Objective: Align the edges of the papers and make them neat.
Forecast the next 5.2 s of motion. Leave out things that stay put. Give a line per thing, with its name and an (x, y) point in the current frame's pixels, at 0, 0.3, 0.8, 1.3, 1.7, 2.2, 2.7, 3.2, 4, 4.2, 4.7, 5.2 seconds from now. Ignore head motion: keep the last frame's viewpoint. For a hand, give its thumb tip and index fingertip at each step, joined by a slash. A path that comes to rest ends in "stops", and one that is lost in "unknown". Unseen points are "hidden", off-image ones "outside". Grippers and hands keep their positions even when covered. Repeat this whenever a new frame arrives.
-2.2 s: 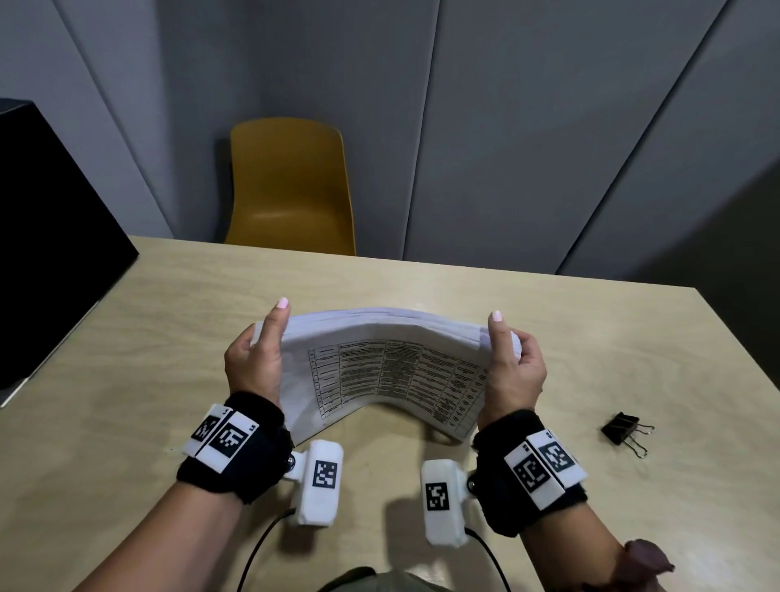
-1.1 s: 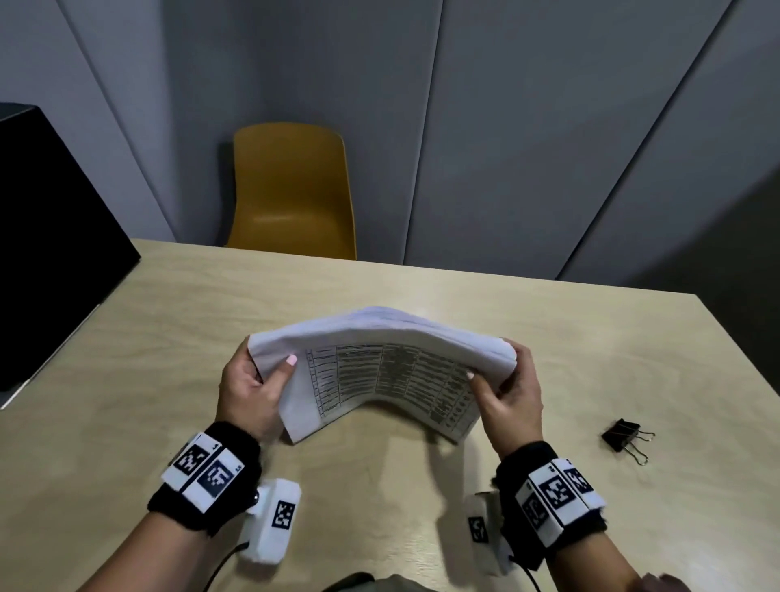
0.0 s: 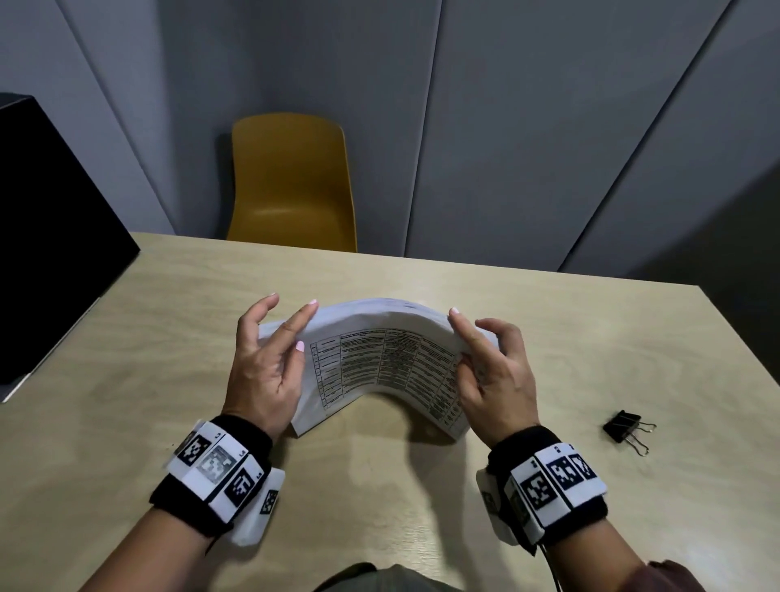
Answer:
stack of printed papers: (381, 354) (385, 353) (385, 362) (385, 363) (370, 366) (404, 351) (398, 345) (393, 348) (389, 361) (389, 360) (387, 358) (388, 366)
left hand: (295, 341)/(302, 296) (309, 366)/(288, 330) (316, 381)/(301, 366) (322, 391)/(312, 373) (318, 385)/(313, 371) (298, 379)/(301, 357) (350, 341)/(346, 327) (332, 318)/(327, 299) (320, 333)/(321, 317) (318, 333)/(320, 309) (318, 336)/(323, 314) (316, 343)/(309, 324)
right hand: (471, 360)/(454, 311) (450, 374)/(487, 325) (444, 402)/(450, 388) (443, 416)/(449, 400) (471, 369)/(505, 341) (467, 363)/(467, 365) (444, 358)/(446, 348) (452, 340)/(462, 321) (489, 359)/(487, 336) (486, 360)/(491, 339) (479, 344)/(499, 357) (470, 359)/(529, 272)

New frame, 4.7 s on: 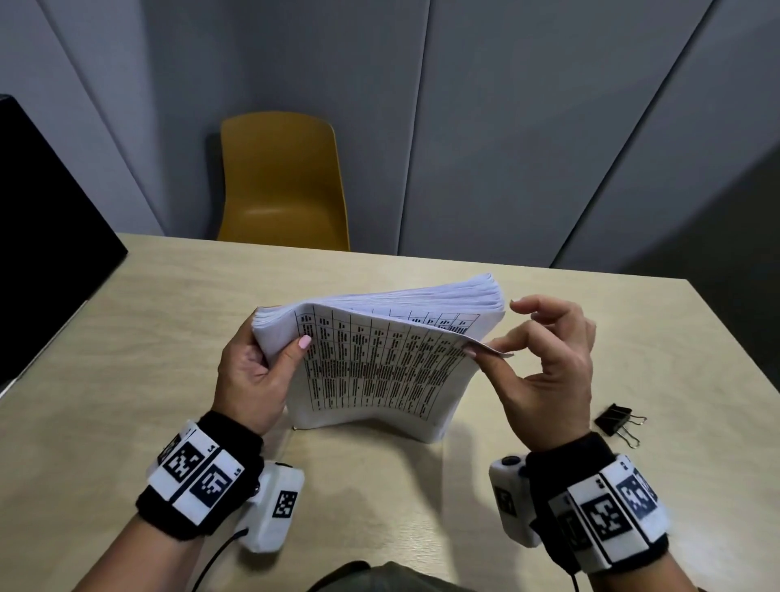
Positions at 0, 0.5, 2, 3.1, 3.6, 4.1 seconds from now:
stack of printed papers: (378, 356) (378, 365) (381, 343) (387, 344) (388, 335) (385, 370)
left hand: (308, 336)/(311, 314) (307, 343)/(299, 324) (336, 338)/(324, 316) (293, 258)/(309, 284) (336, 321)/(320, 305) (338, 384)/(324, 335)
right hand: (469, 341)/(489, 354) (460, 356)/(517, 268) (492, 272)/(485, 302) (489, 278)/(470, 313) (439, 338)/(448, 306) (438, 377)/(438, 353)

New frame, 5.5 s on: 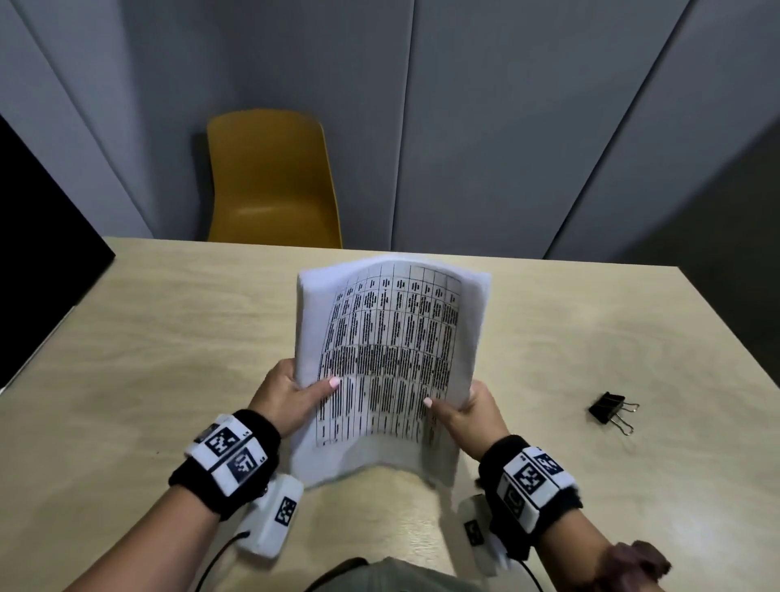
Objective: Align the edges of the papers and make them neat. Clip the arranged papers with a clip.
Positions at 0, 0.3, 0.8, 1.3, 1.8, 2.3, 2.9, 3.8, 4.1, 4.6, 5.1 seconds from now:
stack of printed papers: (385, 369) (385, 444) (386, 449) (381, 449) (383, 447) (382, 447) (388, 450) (390, 452) (388, 452) stops
black binder clip: (608, 409) (608, 409) (608, 409) (618, 405) (470, 399) (420, 433) (426, 439) (402, 347) (387, 348) (382, 339) (378, 349)
left hand: (338, 379)/(331, 384) (346, 448)/(347, 436) (340, 435)/(335, 427) (338, 437)/(332, 426) (340, 434)/(334, 426) (343, 433)/(336, 425) (343, 435)/(335, 426) (346, 436)/(345, 430) stops
right hand: (423, 400)/(427, 405) (425, 473)/(438, 465) (465, 440)/(473, 448) (631, 406)/(653, 427) (473, 392)/(478, 407) (415, 428)/(432, 429) (429, 431)/(429, 412) (408, 337)/(392, 328) (393, 347)/(382, 332) (368, 344)/(378, 364) (386, 372)/(390, 336)

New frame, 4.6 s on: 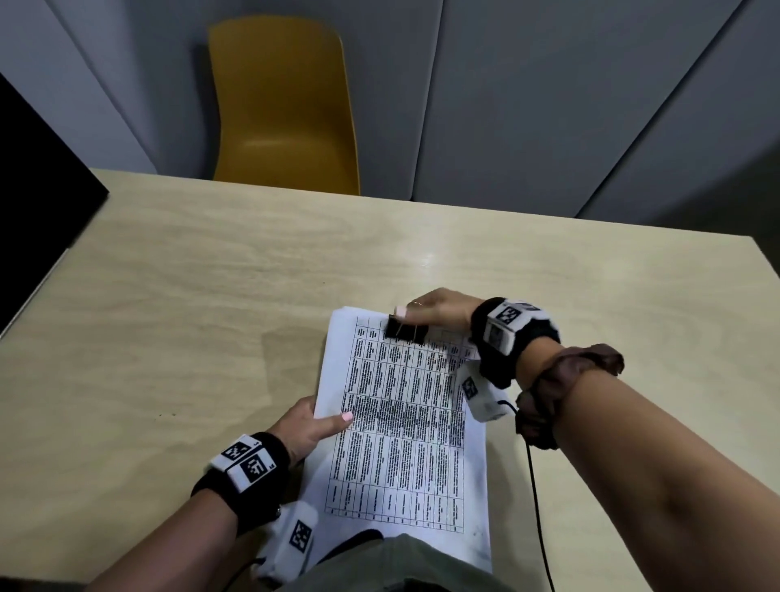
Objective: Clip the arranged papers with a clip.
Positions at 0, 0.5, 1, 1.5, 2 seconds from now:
stack of printed papers: (397, 430) (396, 428) (389, 391) (375, 372) (375, 360)
black binder clip: (406, 330) (399, 331) (396, 308) (375, 294) (376, 287)
left hand: (364, 418)/(360, 405) (358, 415)/(354, 403) (334, 355)/(325, 344) (312, 371)/(298, 341) (319, 385)/(319, 350)
right hand: (385, 316)/(396, 336) (404, 345)/(411, 303) (451, 402)/(457, 368) (433, 377)/(441, 334) (446, 402)/(447, 364)

